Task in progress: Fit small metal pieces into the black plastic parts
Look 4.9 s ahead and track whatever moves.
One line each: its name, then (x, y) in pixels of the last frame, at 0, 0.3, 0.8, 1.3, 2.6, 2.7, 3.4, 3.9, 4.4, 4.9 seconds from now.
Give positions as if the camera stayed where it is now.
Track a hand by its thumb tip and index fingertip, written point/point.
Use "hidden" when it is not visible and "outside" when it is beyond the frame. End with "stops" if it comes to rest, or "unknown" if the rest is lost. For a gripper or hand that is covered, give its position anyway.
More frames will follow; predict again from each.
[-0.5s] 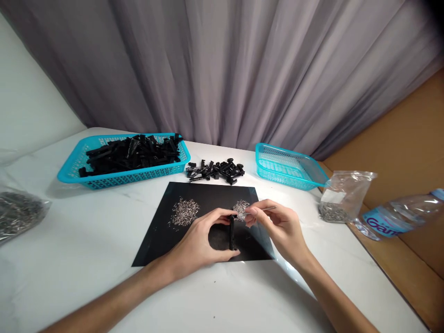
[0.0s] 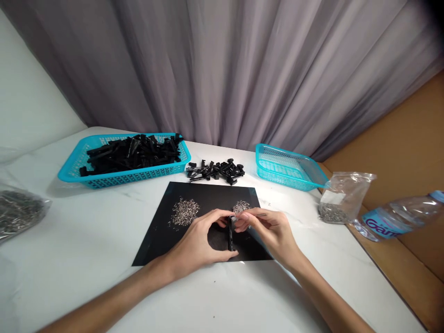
thin metal tool: (251, 215) (251, 216) (254, 213) (249, 221) hidden hidden hidden hidden (253, 205) (258, 213)
right hand: (245, 216)/(235, 220) (243, 217)/(234, 221) (252, 210)/(243, 218) (245, 222)/(242, 227) (246, 224)/(230, 212) (247, 224)/(230, 211) (249, 230)/(228, 212) (250, 229)/(229, 211) (255, 209)/(252, 215) (257, 211)/(258, 216)

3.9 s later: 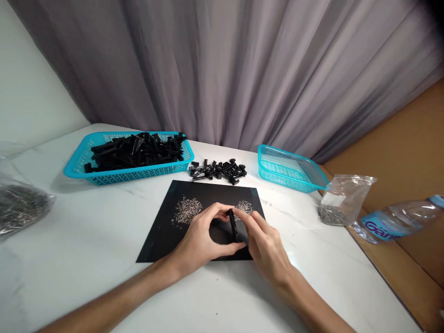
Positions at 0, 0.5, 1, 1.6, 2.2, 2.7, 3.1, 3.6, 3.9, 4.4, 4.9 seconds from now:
long black plastic part: (233, 226) (235, 228) (237, 230) (235, 235) (234, 236) (234, 236) (232, 229) (231, 216) (238, 178) (261, 166) (183, 174)
thin metal tool: hidden (256, 204) (262, 212) (251, 214) (250, 218) hidden hidden hidden hidden hidden hidden
empty turquoise plastic basket: (292, 170) (292, 170) (292, 170) (292, 170) (292, 170) (292, 170) (292, 170) (289, 169) (294, 172) (291, 173) (286, 181)
left hand: (241, 244)/(234, 213) (243, 254)/(242, 213) (244, 253)/(243, 214) (240, 254)/(240, 219) (240, 255)/(241, 221) (238, 255)/(239, 222) (240, 249)/(236, 217) (239, 231)/(234, 204) (247, 193)/(240, 172) (269, 177)/(261, 159) (194, 182)/(183, 167)
right hand: (252, 228)/(232, 210) (259, 208)/(255, 214) (261, 210)/(262, 215) (251, 210)/(251, 216) (249, 216)/(247, 220) (273, 197)/(264, 205) (285, 186)/(286, 173) (282, 183)/(277, 180) (281, 183)/(276, 182) (280, 185)/(275, 185) (220, 227)/(212, 220)

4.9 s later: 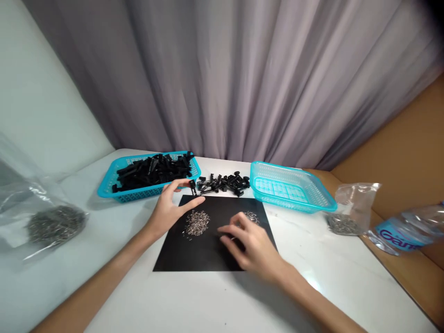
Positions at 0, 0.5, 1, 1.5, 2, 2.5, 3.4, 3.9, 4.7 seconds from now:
long black plastic part: (194, 189) (201, 201) (218, 223) (219, 225) (220, 223) (221, 225) (223, 231) (221, 225) (219, 226)
thin metal tool: hidden hidden (248, 227) hidden hidden hidden hidden (245, 229) (238, 237)
left hand: (203, 195)/(193, 183) (209, 211)/(199, 192) (222, 237)/(222, 211) (224, 240)/(223, 211) (220, 234)/(222, 210) (220, 235)/(224, 213) (222, 240)/(227, 218) (227, 243)/(224, 212) (220, 238)/(221, 211)
right hand: (227, 237)/(220, 230) (208, 243)/(205, 249) (237, 227)/(231, 229) (236, 228)/(237, 233) (223, 236)/(225, 240) (225, 241)/(221, 245) (225, 246)/(228, 247) (245, 223)/(240, 233) (233, 239)/(226, 241)

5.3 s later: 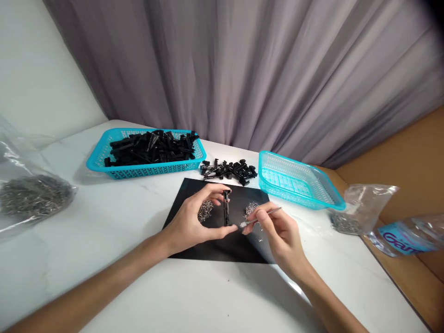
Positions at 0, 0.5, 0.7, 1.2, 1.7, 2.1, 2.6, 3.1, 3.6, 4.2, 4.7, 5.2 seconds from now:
long black plastic part: (226, 208) (222, 195) (222, 195) (230, 205) (233, 213) (233, 214) (233, 216) (231, 212) (233, 217) (234, 223) stops
thin metal tool: (260, 216) (256, 217) (277, 215) hidden hidden hidden hidden hidden hidden hidden hidden hidden
left hand: (234, 228)/(230, 192) (235, 208)/(220, 182) (233, 212)/(222, 180) (228, 222)/(234, 184) (231, 231)/(238, 193) (235, 235)/(236, 193) (230, 231)/(237, 196) (229, 227)/(235, 191) (232, 229)/(241, 196) (229, 230)/(244, 205) (229, 227)/(245, 204) (234, 233)/(244, 202)
right hand: (259, 213)/(250, 222) (252, 219)/(243, 219) (270, 214)/(258, 224) (241, 220)/(236, 222) (249, 216)/(248, 223) (240, 222)/(239, 233) (241, 230)/(238, 237) (243, 227)/(240, 235) (243, 231)/(237, 237) (239, 238)/(238, 243) (235, 233)/(242, 240) (241, 230)/(242, 236)

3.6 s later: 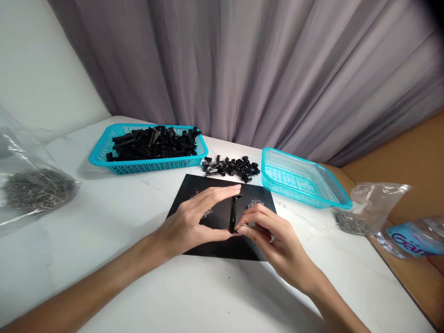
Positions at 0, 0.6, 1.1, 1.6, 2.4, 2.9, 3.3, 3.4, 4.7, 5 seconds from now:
left hand: (232, 226)/(242, 193) (230, 227)/(245, 201) (230, 224)/(246, 201) (234, 230)/(245, 198) (236, 231)/(235, 193) stops
right hand: (244, 229)/(238, 234) (239, 235)/(239, 240) (235, 230)/(243, 237) (241, 227)/(242, 233) (265, 212)/(257, 223) (261, 215)/(251, 226) (256, 218)/(251, 225) (260, 216)/(252, 224) (262, 216)/(255, 227) (258, 219)/(251, 227)

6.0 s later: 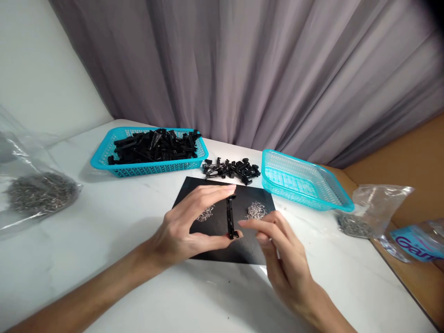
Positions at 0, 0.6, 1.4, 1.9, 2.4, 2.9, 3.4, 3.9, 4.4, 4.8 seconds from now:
long black plastic part: (230, 217) (230, 216) (233, 215) (235, 220) (230, 206) (226, 205) (235, 217) (234, 217) (233, 216) (235, 223)
thin metal tool: (267, 243) (271, 258) (259, 260) (278, 245) (274, 227) hidden hidden hidden hidden hidden
left hand: (231, 231)/(236, 192) (229, 226)/(238, 194) (232, 232)/(234, 200) (240, 242)/(239, 203) (242, 226)/(232, 193) (239, 221)/(229, 195) (239, 236)/(241, 198) (232, 230)/(239, 196) (230, 227)/(239, 195) (227, 231)/(244, 204)
right hand: (260, 238)/(243, 228) (242, 241)/(237, 236) (249, 235)/(240, 237) (260, 226)/(254, 227) (245, 223)/(252, 215) (242, 229)/(236, 227) (250, 221)/(245, 226) (239, 233)/(236, 237) (237, 236)/(233, 238) (236, 240)/(234, 242)

